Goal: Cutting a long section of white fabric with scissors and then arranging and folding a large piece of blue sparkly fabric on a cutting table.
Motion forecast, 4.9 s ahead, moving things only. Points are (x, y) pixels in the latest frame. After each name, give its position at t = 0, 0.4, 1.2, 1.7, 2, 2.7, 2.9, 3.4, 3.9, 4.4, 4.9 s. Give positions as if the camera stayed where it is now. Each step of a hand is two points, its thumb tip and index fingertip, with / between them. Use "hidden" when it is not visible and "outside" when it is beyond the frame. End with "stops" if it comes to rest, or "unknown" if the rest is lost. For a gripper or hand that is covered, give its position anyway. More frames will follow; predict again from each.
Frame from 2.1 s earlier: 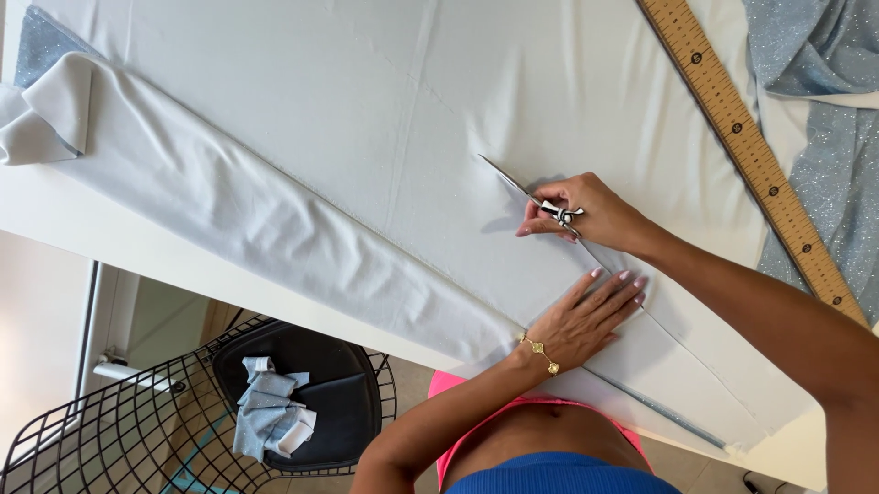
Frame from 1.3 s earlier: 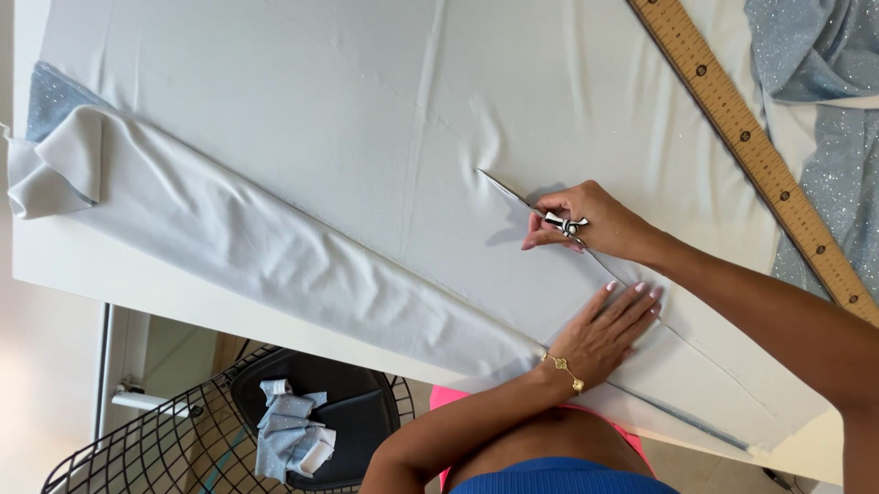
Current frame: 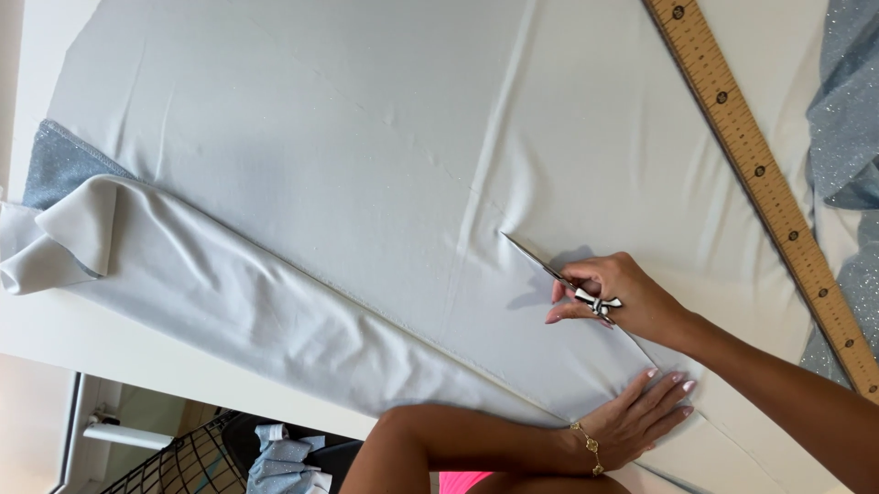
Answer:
silver scissors: (566, 283) (558, 275) (544, 262) (533, 253) (527, 247) (506, 235) (498, 229) (489, 224) (493, 222) (477, 216) (467, 207)
left hand: (655, 448)/(693, 407) (656, 447)/(693, 406) (658, 445)/(692, 405) (658, 447)/(693, 407) (658, 446)/(693, 407) (665, 438)/(691, 407) (667, 433)/(691, 405) (668, 430)/(692, 407) (617, 351)/(649, 338) (577, 351)/(614, 308) (576, 352)/(614, 310)
right hand: (545, 322)/(568, 312) (539, 315)/(556, 302) (524, 302)/(539, 291) (512, 293)/(532, 284) (506, 284)/(530, 281) (486, 275)/(505, 272) (476, 268)/(497, 265) (466, 261)/(487, 258) (470, 258)/(491, 261) (457, 245)/(477, 250) (443, 246)/(466, 245)

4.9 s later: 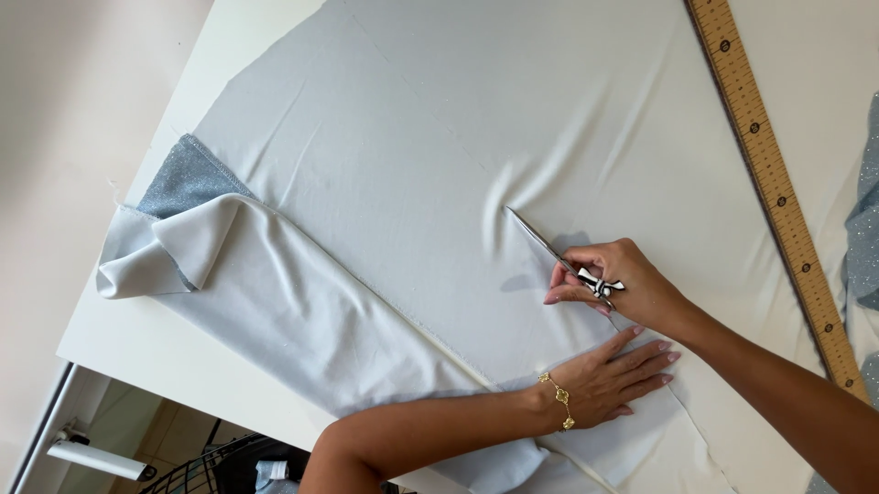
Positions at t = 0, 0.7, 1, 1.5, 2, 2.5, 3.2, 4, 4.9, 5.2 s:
silver scissors: (567, 266) (549, 247) (549, 249) (539, 239) (530, 231) (518, 221) (499, 205) (487, 189) (469, 169) (460, 162)
right hand: (540, 300)/(562, 301) (524, 280)/(543, 281) (521, 280)/(545, 282) (514, 268)/(536, 276) (501, 258)/(525, 266) (491, 251)/(513, 256) (473, 237)/(494, 241) (459, 218)/(477, 222) (442, 198)/(461, 203) (428, 192)/(456, 199)

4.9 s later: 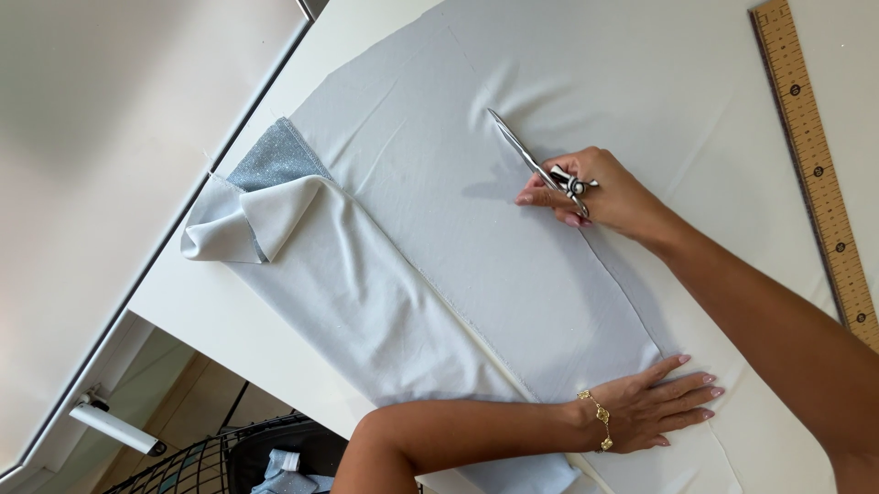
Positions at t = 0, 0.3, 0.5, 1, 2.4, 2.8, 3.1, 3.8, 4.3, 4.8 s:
silver scissors: (544, 176) (537, 168) (536, 168) (528, 155) (500, 109) (487, 86) (487, 86) (471, 64) (470, 64) (768, 319)
right hand: (515, 200)/(530, 208) (502, 193)/(526, 203) (502, 191)/(535, 205) (491, 178)/(532, 191) (462, 127)/(491, 141) (443, 107)/(502, 125) (444, 105)/(501, 122) (423, 87)/(471, 105) (422, 90)/(469, 100) (777, 368)/(796, 319)

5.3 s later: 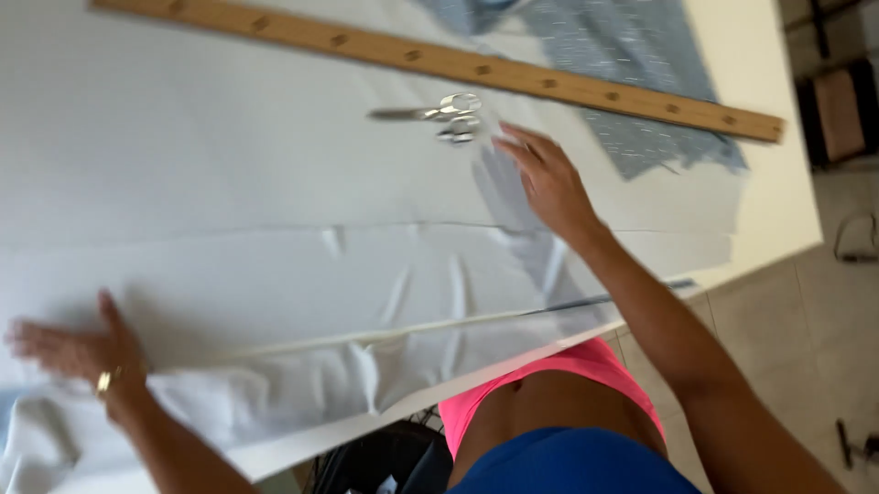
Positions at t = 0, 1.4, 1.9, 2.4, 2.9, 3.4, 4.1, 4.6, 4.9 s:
long white fabric panel: (275, 295) (658, 394) outside (423, 479) (423, 479) (423, 479) (423, 479) (423, 479) hidden
folded white fabric strip with blue tip: (302, 387) (302, 387) (302, 387) (302, 387) (302, 387) (302, 387) (327, 317) (386, 297) (402, 291)
left hand: (107, 288)/(10, 316) outside outside outside outside outside (391, 390)/(367, 377) (295, 387)/(299, 353) (206, 227)/(185, 185)
right hand: (522, 158)/(493, 142) (692, 397)/(648, 383) (549, 447)/(531, 439) (536, 452)/(524, 442) outside outside (574, 339)/(567, 328) (685, 238)/(677, 233) (647, 164)/(669, 120)

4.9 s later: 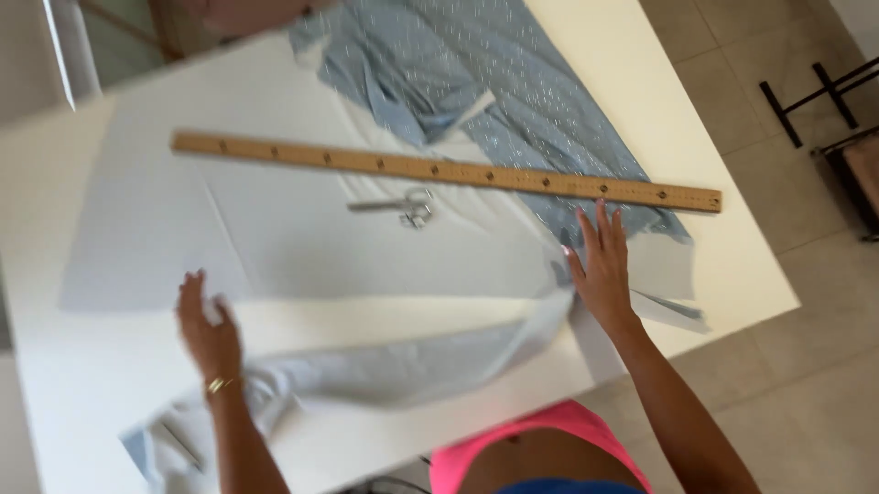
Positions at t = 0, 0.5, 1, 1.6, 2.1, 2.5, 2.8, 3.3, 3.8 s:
long wooden ruler: (446, 172) (443, 168) (448, 170) (508, 151) (651, 66) (609, 25) (642, 67) stops
large blue sparkly fabric with white reverse: (398, 151) (353, 130) (374, 125) (395, 86) (395, 86) (367, 110) (403, 99) (380, 94) (381, 167)
left hand: (214, 309)/(201, 278) (221, 234)/(195, 211) (227, 243)/(198, 215) (272, 114)/(252, 84) (311, 102)/(296, 91) (318, 54)/(308, 57) (333, 54)/(331, 59) unknown
right hand: (566, 250)/(578, 214) (517, 210)/(527, 174) (515, 199)/(520, 168) (571, 170)/(558, 165) (681, 140)/(688, 96) (654, 126)/(666, 104) (530, 199)/(550, 178) (559, 203)/(564, 192) (646, 278)/(644, 269)

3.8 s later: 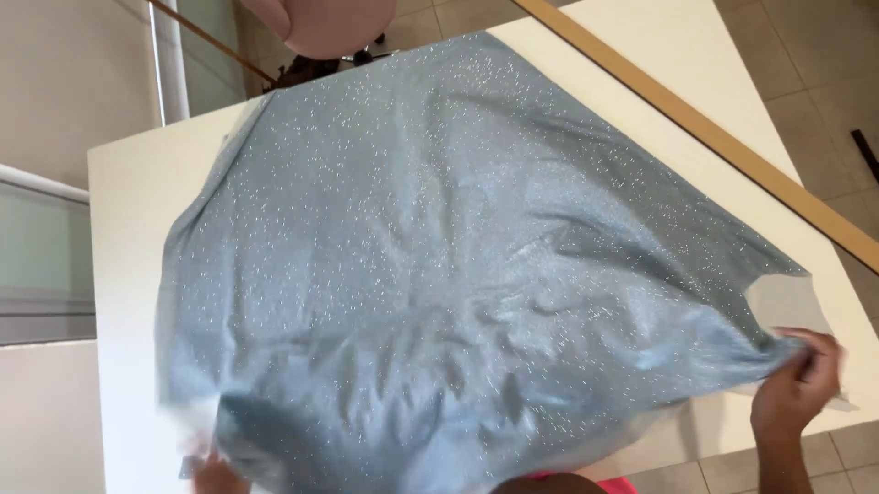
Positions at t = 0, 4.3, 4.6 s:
large blue sparkly fabric with white reverse: (439, 274) (411, 180) (377, 219)
right hand: (791, 350)/(785, 341) (731, 117)/(722, 110) (660, 204)/(649, 204)

